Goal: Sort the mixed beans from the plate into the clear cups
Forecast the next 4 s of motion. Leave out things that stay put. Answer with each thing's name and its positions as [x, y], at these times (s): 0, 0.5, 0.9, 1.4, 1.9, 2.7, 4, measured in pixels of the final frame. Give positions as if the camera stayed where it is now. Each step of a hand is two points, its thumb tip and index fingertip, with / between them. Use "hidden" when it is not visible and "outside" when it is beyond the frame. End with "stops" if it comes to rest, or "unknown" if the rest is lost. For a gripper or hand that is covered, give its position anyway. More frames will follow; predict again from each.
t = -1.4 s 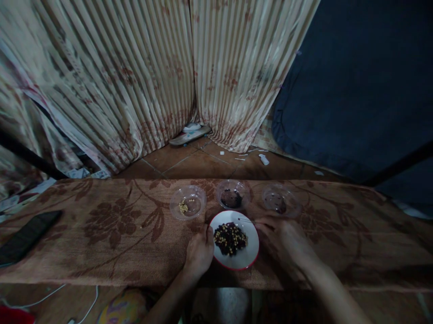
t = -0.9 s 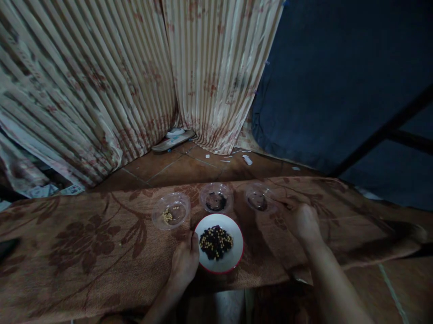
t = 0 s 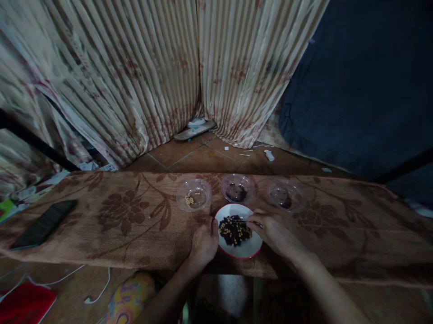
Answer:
metal tweezers: [246, 221] [242, 219] [243, 219] [244, 217] [217, 197] [242, 216] [239, 218]
right hand: [250, 224]/[247, 227] [247, 224]/[244, 228] [247, 223]/[243, 226] [249, 220]/[246, 224] [225, 199]/[223, 199] [246, 217]/[243, 219] [243, 221]/[242, 225]

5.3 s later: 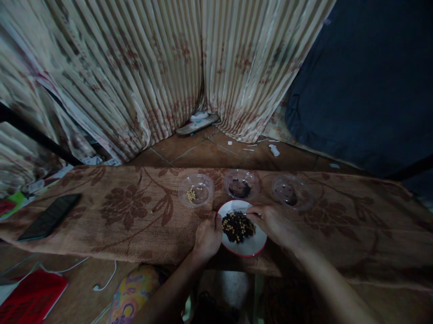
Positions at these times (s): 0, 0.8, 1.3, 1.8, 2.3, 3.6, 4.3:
metal tweezers: [244, 212] [237, 198] [248, 213] stops
right hand: [248, 215]/[245, 219] [242, 202]/[238, 200] [250, 215]/[250, 222] [251, 214]/[253, 221] [249, 214]/[249, 219] [249, 213]/[250, 221] [249, 214]/[251, 222]

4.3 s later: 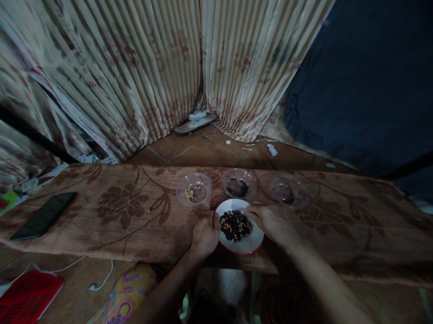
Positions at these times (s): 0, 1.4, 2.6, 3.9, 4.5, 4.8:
metal tweezers: [244, 211] [287, 191] [249, 210] [313, 195] [251, 210] [249, 211]
right hand: [247, 212]/[249, 221] [292, 198]/[287, 196] [254, 212]/[251, 216] [312, 194]/[310, 193] [255, 213]/[252, 216] [252, 213]/[250, 217]

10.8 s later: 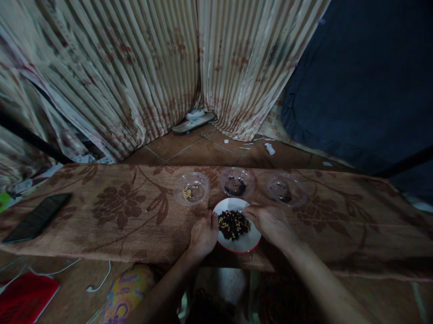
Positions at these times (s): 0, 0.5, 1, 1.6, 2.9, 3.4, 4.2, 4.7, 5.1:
metal tweezers: [243, 212] [243, 211] [305, 191] [251, 210] [248, 211] [291, 191] [250, 211] stops
right hand: [246, 213]/[249, 221] [248, 212]/[250, 220] [305, 192]/[302, 190] [258, 212]/[254, 214] [253, 211]/[255, 219] [292, 194]/[286, 194] [257, 213]/[255, 218] [255, 216]/[256, 222] [254, 214]/[256, 222]

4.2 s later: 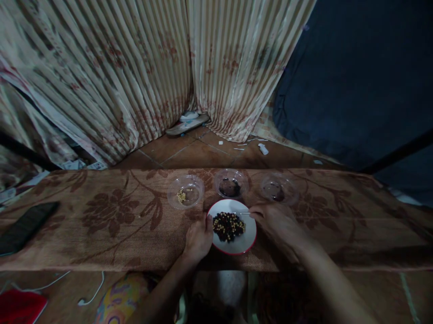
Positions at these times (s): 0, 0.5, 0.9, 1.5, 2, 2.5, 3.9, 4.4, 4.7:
metal tweezers: [244, 212] [243, 214] [243, 214] [241, 213] [242, 214] [241, 213] [228, 199] [214, 194] [241, 216]
right hand: [250, 214]/[249, 219] [249, 216]/[250, 222] [248, 215]/[250, 223] [245, 215]/[247, 222] [246, 215]/[247, 221] [246, 215]/[246, 220] [236, 202]/[232, 204] [224, 196]/[221, 196] [246, 218]/[242, 221]

